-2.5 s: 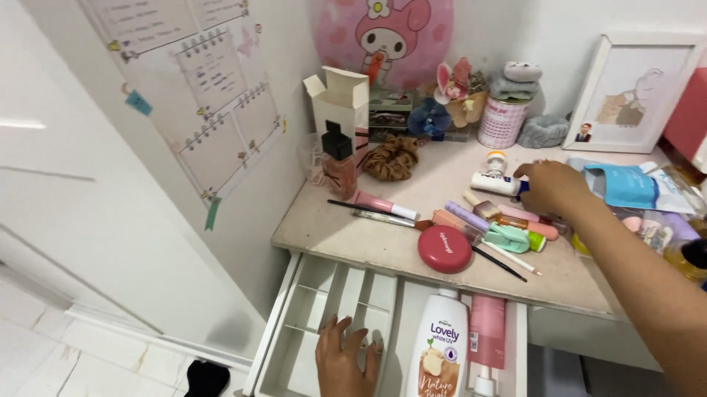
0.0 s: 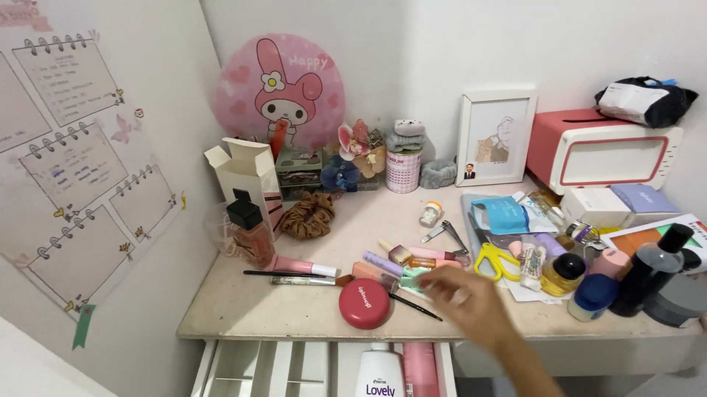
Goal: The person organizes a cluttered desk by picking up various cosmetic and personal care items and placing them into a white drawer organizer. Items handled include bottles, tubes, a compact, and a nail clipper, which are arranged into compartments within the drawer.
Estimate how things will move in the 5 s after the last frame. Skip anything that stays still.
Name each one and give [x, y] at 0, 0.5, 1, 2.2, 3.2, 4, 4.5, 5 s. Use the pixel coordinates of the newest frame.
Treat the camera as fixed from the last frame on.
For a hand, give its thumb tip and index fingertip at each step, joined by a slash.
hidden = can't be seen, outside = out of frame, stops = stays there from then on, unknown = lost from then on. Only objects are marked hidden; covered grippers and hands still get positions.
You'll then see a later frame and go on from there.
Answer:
pink tube with white cap: [306, 267] [306, 267] [306, 267] [317, 268] hidden [337, 390] outside [268, 388]
silver-handled makeup brush: [313, 281] [313, 281] [313, 281] [323, 277] [324, 257] [319, 369] outside outside
right hand: [426, 297]/[416, 282] [461, 263]/[455, 251] [453, 266]/[451, 260] [452, 268]/[448, 259] [448, 271]/[450, 265] [394, 356]/[386, 327] outside/[335, 388] [276, 374]/[282, 355]

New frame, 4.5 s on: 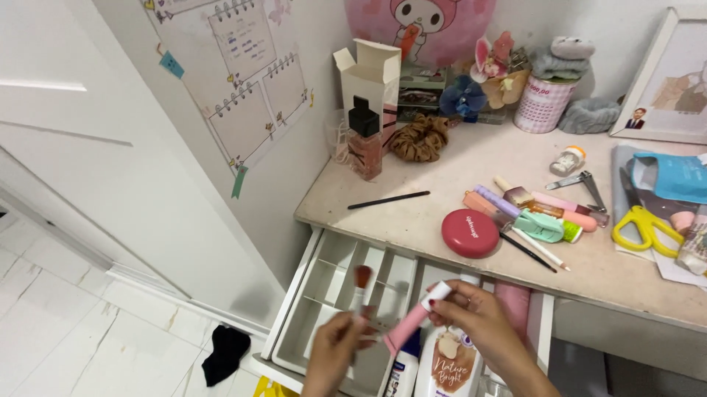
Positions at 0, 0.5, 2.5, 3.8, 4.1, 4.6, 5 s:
pink tube with white cap: [415, 316] [362, 279] [363, 270] stops
silver-handled makeup brush: [359, 298] [324, 317] [351, 327] [309, 372] stops
peach rectangular lip tint: [486, 207] [486, 207] [486, 207] [419, 295] [410, 299] [394, 302] [361, 292]
left hand: [366, 321]/[375, 315] [328, 331]/[332, 315] [375, 310]/[360, 334] [404, 295]/[418, 285] [406, 298]/[407, 288] [386, 292]/[389, 291] [358, 287]/[356, 263]
right hand: [431, 306]/[428, 295] [372, 269]/[379, 256] [509, 220]/[502, 209] [438, 303]/[430, 285] [428, 315]/[421, 299] [407, 344]/[400, 318] [433, 340]/[422, 322]

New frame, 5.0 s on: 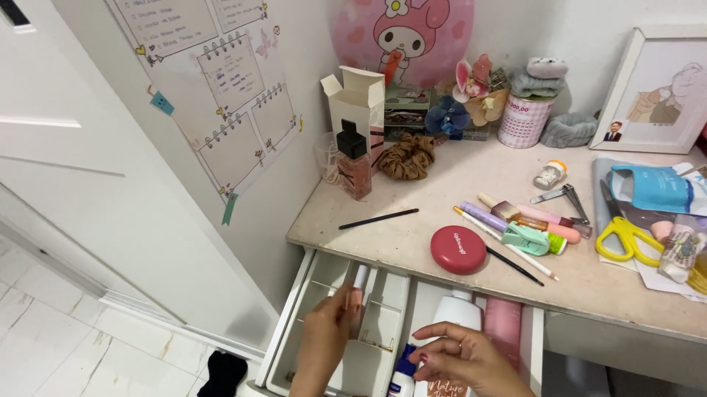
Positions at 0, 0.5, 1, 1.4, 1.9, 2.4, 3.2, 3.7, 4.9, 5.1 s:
lavender cosmetic tube: [484, 216] [484, 216] [477, 215] [481, 200] [383, 339] [349, 300] [350, 304] [345, 307] [351, 308] [351, 308]
nail polish bottle with beige cap: [500, 208] [500, 208] [500, 208] [500, 208] [500, 208] [500, 208] [463, 223] [338, 332] hidden hidden
left hand: [351, 306]/[349, 282] [357, 310]/[354, 310] [353, 316]/[353, 311] [358, 308]/[354, 291] [376, 347]/[377, 331] [345, 318]/[343, 306] [357, 325]/[355, 306] [338, 327]/[340, 317] [317, 308]/[312, 312] [318, 307]/[318, 300]
right hand: [425, 357]/[414, 339] [466, 311]/[450, 297] [491, 218]/[484, 205] [483, 212]/[480, 197] [392, 333]/[376, 327] [530, 243]/[525, 233] [471, 242]/[466, 204] [401, 320]/[390, 310] [572, 235]/[564, 223] [560, 252]/[552, 232]

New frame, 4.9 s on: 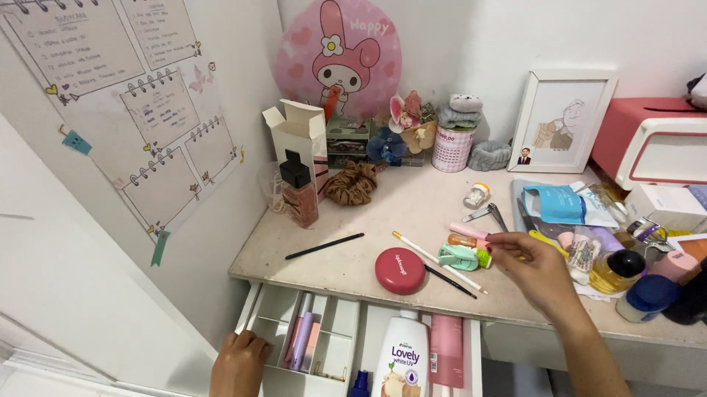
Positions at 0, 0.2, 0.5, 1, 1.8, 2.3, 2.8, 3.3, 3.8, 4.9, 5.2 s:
small lime green bottle with white cap: [483, 259] [480, 258] [486, 250] [348, 360] [270, 333] [266, 338] stops
mint green eyelash curler: [458, 258] [458, 258] [458, 258] [458, 258] [458, 258] [458, 258] [456, 256] outside [335, 349] [315, 308] [316, 309]
left hand: [266, 344]/[261, 350] [266, 343]/[266, 336] [281, 342]/[277, 320] [332, 363]/[333, 347] [266, 333]/[268, 332] [262, 341]/[262, 317] [255, 344]/[251, 316] outside/[389, 390] [335, 360]/[331, 338] [318, 319]/[307, 301] [316, 281]/[320, 262]
right hand: [494, 251]/[488, 240] [488, 266]/[480, 248] [492, 264]/[495, 242] [376, 373]/[365, 333] [442, 340]/[431, 322] [491, 274]/[488, 260] [467, 263]/[472, 249] outside/[398, 379] [338, 377]/[338, 341] [463, 297]/[465, 280] [453, 287]/[454, 266]

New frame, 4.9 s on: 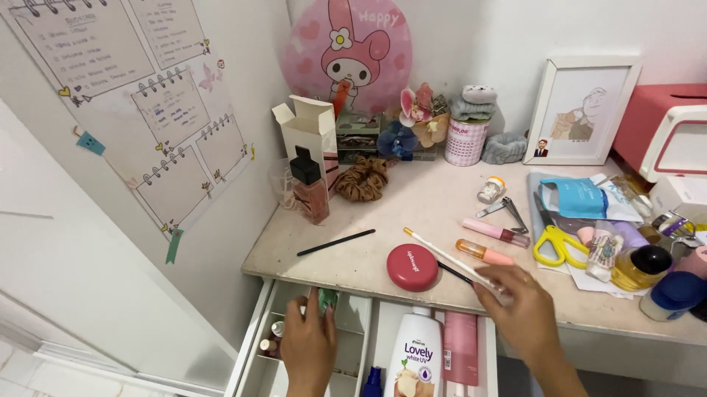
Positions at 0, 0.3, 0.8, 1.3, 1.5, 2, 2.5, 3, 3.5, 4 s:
white pencil with yellow tip: [453, 261] [446, 258] [450, 252] [414, 287] [377, 333] outside outside outside stops
thin black makeup brush: [336, 241] [336, 241] [341, 242] [383, 320] [375, 345] outside outside outside outside outside
black eyeliner pencil: [455, 273] [455, 273] [451, 258] [418, 314] [374, 343] outside outside outside outside outside
left hand: [329, 310]/[318, 292] [327, 273]/[331, 254] [326, 252]/[327, 248] [388, 335]/[394, 321] [385, 361]/[385, 344] outside outside outside outside outside/[275, 392]
right hand: [475, 288]/[477, 272] [464, 279]/[465, 258] [481, 280]/[475, 273] [436, 351]/[420, 330] [402, 380]/[391, 356] outside outside outside outside outside

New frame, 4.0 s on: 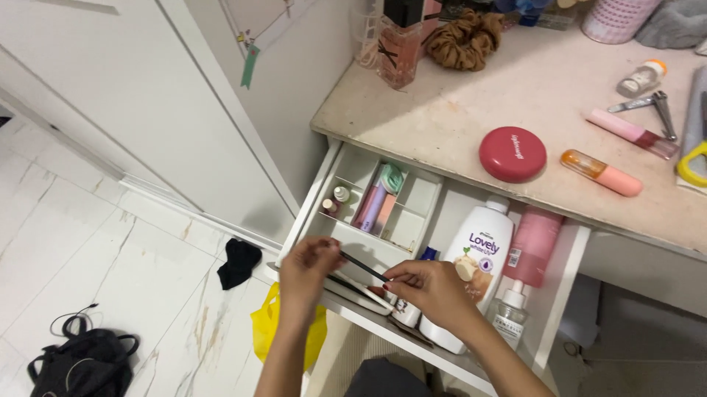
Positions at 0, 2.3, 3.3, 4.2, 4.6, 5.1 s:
lip gloss with pale pink cap: [631, 132] [635, 129] [424, 231] [375, 185] [376, 185] [371, 197]
orange lip oil with peach cap: [601, 173] [601, 173] [601, 173] [602, 172] [595, 169] [576, 232]
left hand: [337, 247]/[337, 242] [347, 255]/[344, 251] [425, 228]/[428, 217] [375, 195]/[370, 188] [376, 198]/[364, 175] [477, 238]/[478, 214]
right hand: [386, 287]/[383, 279] [656, 142]/[658, 134] [472, 263]/[457, 240] [610, 188]/[623, 165] [610, 182]/[614, 158] [585, 261]/[569, 237]

